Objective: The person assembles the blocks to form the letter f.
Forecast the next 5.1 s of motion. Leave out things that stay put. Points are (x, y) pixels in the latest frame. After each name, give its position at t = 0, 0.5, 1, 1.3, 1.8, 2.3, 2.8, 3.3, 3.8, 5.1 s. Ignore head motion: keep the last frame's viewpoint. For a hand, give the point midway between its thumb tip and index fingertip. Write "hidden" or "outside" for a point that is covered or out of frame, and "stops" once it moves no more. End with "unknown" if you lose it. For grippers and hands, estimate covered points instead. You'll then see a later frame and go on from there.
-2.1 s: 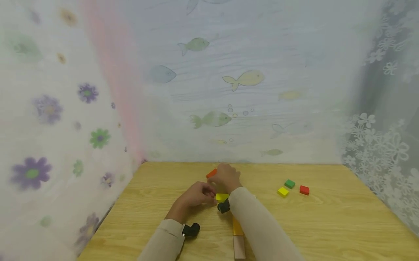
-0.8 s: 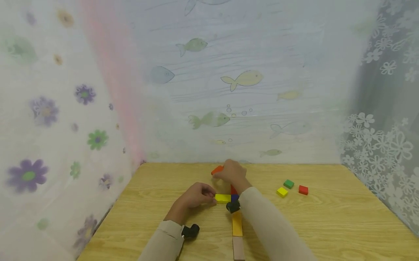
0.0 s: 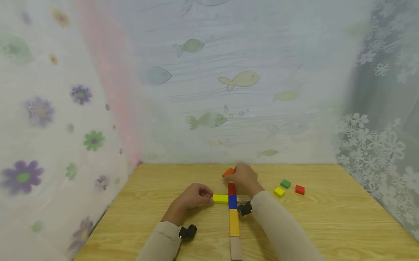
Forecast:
orange rectangular block: (229, 173) (236, 174) (238, 175) (238, 176) (237, 177) stops
right hand: (227, 178) (235, 180) (238, 180) (240, 172) (239, 176) (239, 177) (239, 178) (239, 178) (239, 178) (254, 173)

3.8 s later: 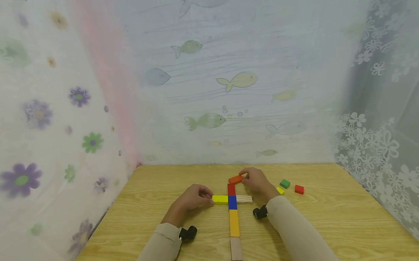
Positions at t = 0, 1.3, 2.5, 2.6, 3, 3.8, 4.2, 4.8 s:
small yellow block: (280, 191) (280, 191) (280, 191) (280, 191) (278, 191) (278, 192) (274, 189) (267, 182)
right hand: (239, 178) (253, 173) (273, 185) (272, 186) (273, 190) (276, 192) (273, 190) (266, 182)

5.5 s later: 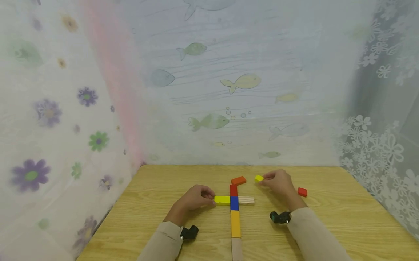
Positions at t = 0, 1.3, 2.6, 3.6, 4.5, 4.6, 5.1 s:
small yellow block: (259, 178) (252, 178) stops
right hand: (260, 180) (253, 179) (250, 180) (250, 180) (265, 172) (268, 172) (284, 175)

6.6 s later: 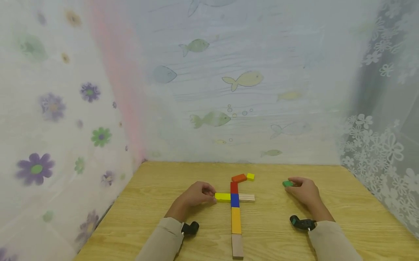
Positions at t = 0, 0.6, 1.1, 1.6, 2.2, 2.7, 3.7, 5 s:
small green block: (287, 183) (288, 180) (285, 175) (278, 174) (270, 175) (264, 177) (261, 178) (259, 178)
right hand: (285, 183) (285, 180) (282, 174) (275, 173) (267, 174) (261, 176) (258, 179) (257, 179)

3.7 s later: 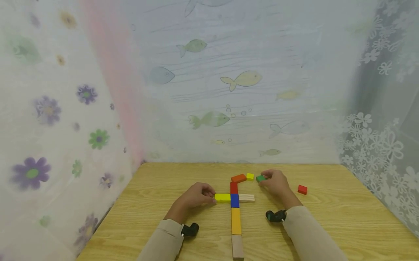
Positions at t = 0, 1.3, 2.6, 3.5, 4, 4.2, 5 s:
right hand: (257, 178) (256, 179) (256, 179) (262, 176) (275, 175) (284, 176) (298, 184)

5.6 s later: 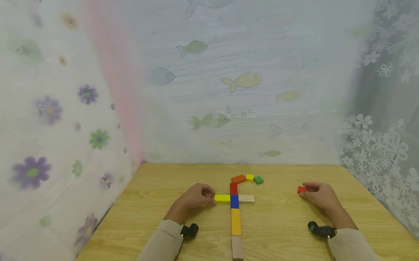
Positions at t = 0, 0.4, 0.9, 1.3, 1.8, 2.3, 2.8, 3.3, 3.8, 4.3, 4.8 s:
small red block: (302, 190) (302, 190) (302, 190) (302, 190) (301, 188) (299, 185) (296, 182) (292, 182) (285, 180) (277, 180) (271, 180)
right hand: (299, 188) (299, 189) (300, 190) (299, 189) (298, 188) (295, 185) (293, 184) (290, 183) (283, 180) (275, 178) (269, 178)

